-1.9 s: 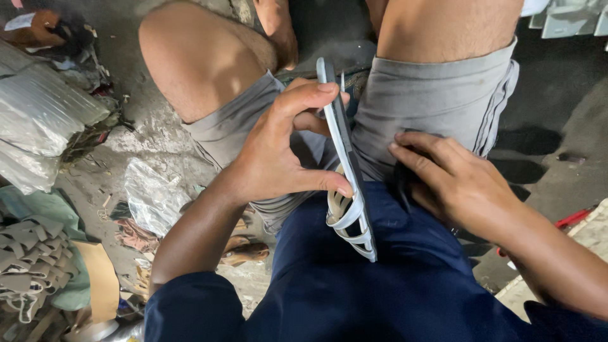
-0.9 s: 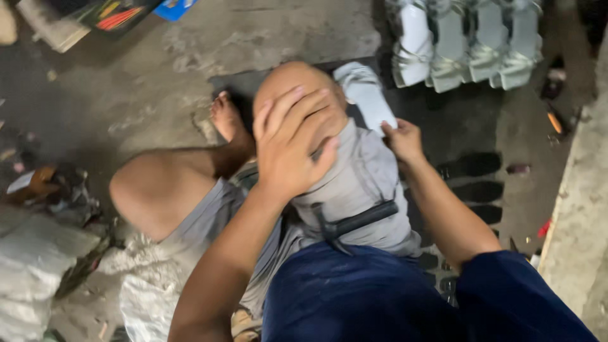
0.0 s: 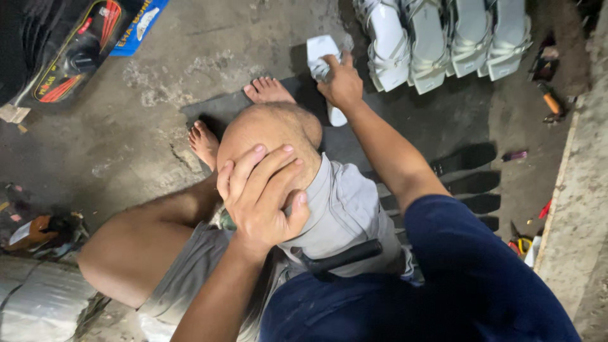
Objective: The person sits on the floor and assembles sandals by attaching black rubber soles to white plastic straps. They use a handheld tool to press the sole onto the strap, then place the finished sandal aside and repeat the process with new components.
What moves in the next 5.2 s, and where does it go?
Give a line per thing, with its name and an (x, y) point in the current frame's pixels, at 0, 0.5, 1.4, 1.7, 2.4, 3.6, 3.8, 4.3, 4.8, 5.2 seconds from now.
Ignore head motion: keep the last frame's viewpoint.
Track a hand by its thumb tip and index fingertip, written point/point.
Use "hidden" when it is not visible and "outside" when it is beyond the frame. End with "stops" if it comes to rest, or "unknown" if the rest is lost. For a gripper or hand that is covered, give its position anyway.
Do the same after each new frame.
white strappy sandal with black sole: (328, 78) outside hidden hidden hidden hidden hidden hidden hidden (386, 29)
black rubber sole: hidden hidden hidden (0, 79) (5, 96) outside outside outside outside outside
left hand: (304, 186)/(300, 163) (303, 181)/(301, 159) (50, 55)/outside (70, 51)/(1, 11) (94, 79)/(6, 38) outside outside (22, 91)/outside outside outside
right hand: (321, 80)/(323, 49) outside outside (47, 40)/outside (87, 56)/(34, 9) outside outside outside outside outside

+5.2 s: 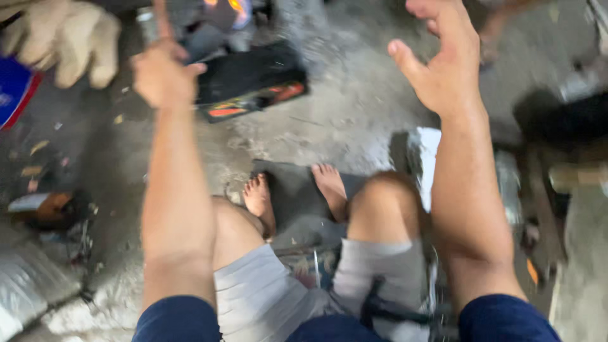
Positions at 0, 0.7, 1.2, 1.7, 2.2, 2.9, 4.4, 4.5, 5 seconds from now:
black rubber sole: (207, 40) (366, 273) stops
white strappy sandal with tan underside: hidden hidden hidden (543, 172) (321, 155) (250, 87) hidden (282, 55) (289, 105)
left hand: (203, 73)/(181, 59) (303, 244)/(304, 238) (266, 211)/(269, 201) (379, 225)/(389, 182) (324, 152)/(325, 113) (334, 181)/(316, 162) (329, 185)/(312, 159) (327, 184)/(312, 158) (239, 129)/(192, 118)
right hand: (393, 55)/(416, 22) outside unknown

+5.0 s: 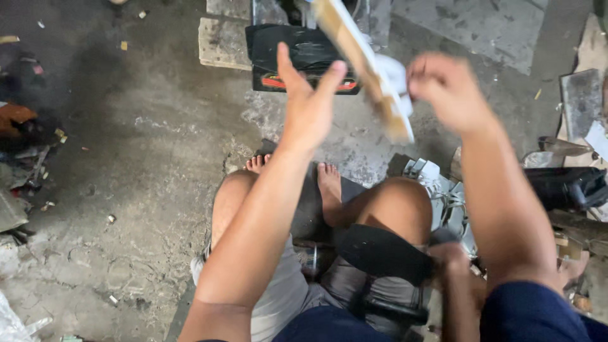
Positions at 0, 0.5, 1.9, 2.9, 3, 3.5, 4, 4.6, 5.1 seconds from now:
black rubber sole: (385, 254) (391, 251) (388, 296) (363, 265) (356, 254) (388, 262) (391, 252) (397, 274) (403, 271)
white strappy sandal with tan underside: (369, 66) (355, 164) (371, 296) (382, 247) (381, 232) (383, 236) (390, 234) (407, 262) (415, 260)
left hand: (344, 66)/(287, 36) (351, 126)/(337, 88) (360, 270)/(386, 238) (340, 233)/(331, 197) (317, 223)/(302, 187) (370, 291)/(358, 261) (368, 279)/(359, 268) (395, 280)/(390, 263) (405, 274)/(402, 264)
right hand: (415, 85)/(410, 78) (422, 273)/(434, 247) (394, 271)/(399, 251) (391, 302)/(391, 274) (402, 307)/(397, 289) (413, 252)/(427, 243) (430, 243)/(440, 233) (424, 273)/(432, 261) (422, 276)/(432, 259)

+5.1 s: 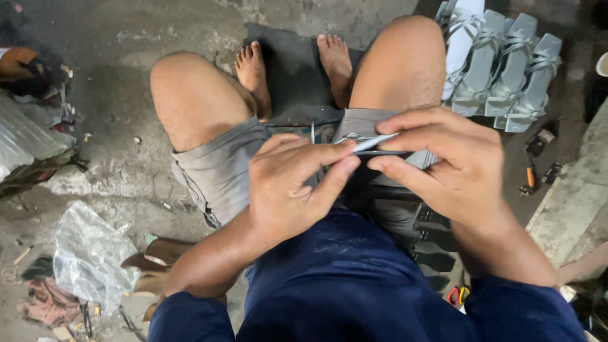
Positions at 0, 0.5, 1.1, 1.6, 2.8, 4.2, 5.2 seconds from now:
black rubber sole: (369, 161) (361, 173) (335, 142) (337, 130) (359, 140) (467, 192) (375, 121)
white strappy sandal with tan underside: (367, 143) (365, 150) (330, 174) (332, 148) (360, 153) (467, 258) (338, 193)
left hand: (353, 163)/(345, 151) (342, 163)/(341, 148) (252, 114)/(241, 94) (363, 159)/(370, 141) (366, 159)/(367, 146) (440, 260)/(441, 232) (346, 207)/(327, 177)
right hand: (378, 163)/(392, 139) (405, 154)/(398, 141) (387, 167)/(394, 144) (370, 161)/(376, 146) (396, 163)/(397, 149) (480, 280)/(477, 236) (354, 197)/(351, 161)

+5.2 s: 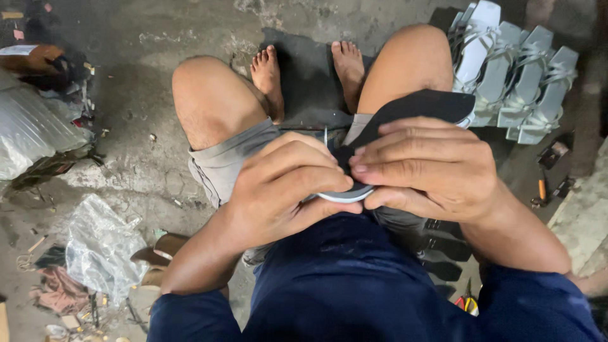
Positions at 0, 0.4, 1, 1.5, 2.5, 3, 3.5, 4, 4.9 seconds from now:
black-handled hammer: (415, 203) (415, 203) (415, 203) (415, 203) (415, 203) (415, 203) (415, 203) (413, 201) (374, 207)
black rubber sole: (389, 128) (373, 125) (368, 137) (369, 130) hidden hidden (337, 150) (329, 182) (326, 178)
white strappy sandal with tan underside: (351, 196) (350, 176) (359, 165) (355, 170) (346, 135) (332, 169) (321, 161) (317, 180) (314, 178)
left hand: (359, 209)/(341, 180) (363, 184)/(355, 157) (351, 178)/(342, 162) (355, 178)/(345, 159) (341, 148)/(340, 139) (310, 144)/(324, 129) (336, 175)/(289, 87) (324, 208)/(304, 126) (330, 222)/(308, 130)
right hand: (367, 200)/(365, 166) (363, 171)/(366, 155) (376, 157)/(380, 146) (370, 167)/(373, 151) (363, 150)/(354, 141) (351, 178)/(341, 172) (347, 212)/(346, 175) (397, 207)/(389, 176) (350, 223)/(344, 212)

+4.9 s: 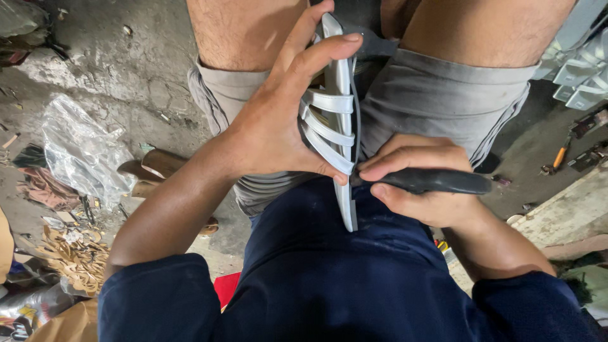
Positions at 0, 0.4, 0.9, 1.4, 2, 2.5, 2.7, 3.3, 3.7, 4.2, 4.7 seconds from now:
black-handled hammer: (423, 181) (425, 183) (435, 165) (449, 158) (461, 146) (463, 122) (524, 112) (563, 171) (588, 196) (595, 240) (464, 202)
black rubber sole: (356, 128) (352, 128) (352, 130) (356, 132) (353, 138) (358, 133) (376, 119) (389, 111) (390, 122) (410, 144) (372, 168)
white strappy sandal with tan underside: (339, 125) (337, 126) (337, 127) (340, 129) (339, 136) (343, 134) (363, 121) (371, 109) (375, 127) (390, 142) (360, 169)
left hand: (348, 185)/(346, 49) (338, 179)/(338, 46) (334, 158)/(344, 51) (337, 160)/(340, 24) (340, 146)/(345, 32) (350, 127)/(354, 30) (358, 104)/outside (374, 146)/(392, 55) (378, 144)/(394, 96) (388, 201)/(428, 88) (361, 192)/(391, 147)
right hand: (373, 189)/(368, 174) (370, 181)/(370, 167) (374, 167)/(374, 151) (377, 160)/(375, 146) (382, 153)/(377, 136) (382, 133)/(378, 118) (413, 119)/(411, 100) (414, 155)/(414, 138) (425, 165)/(427, 147) (439, 202)/(442, 191) (390, 192)/(392, 185)

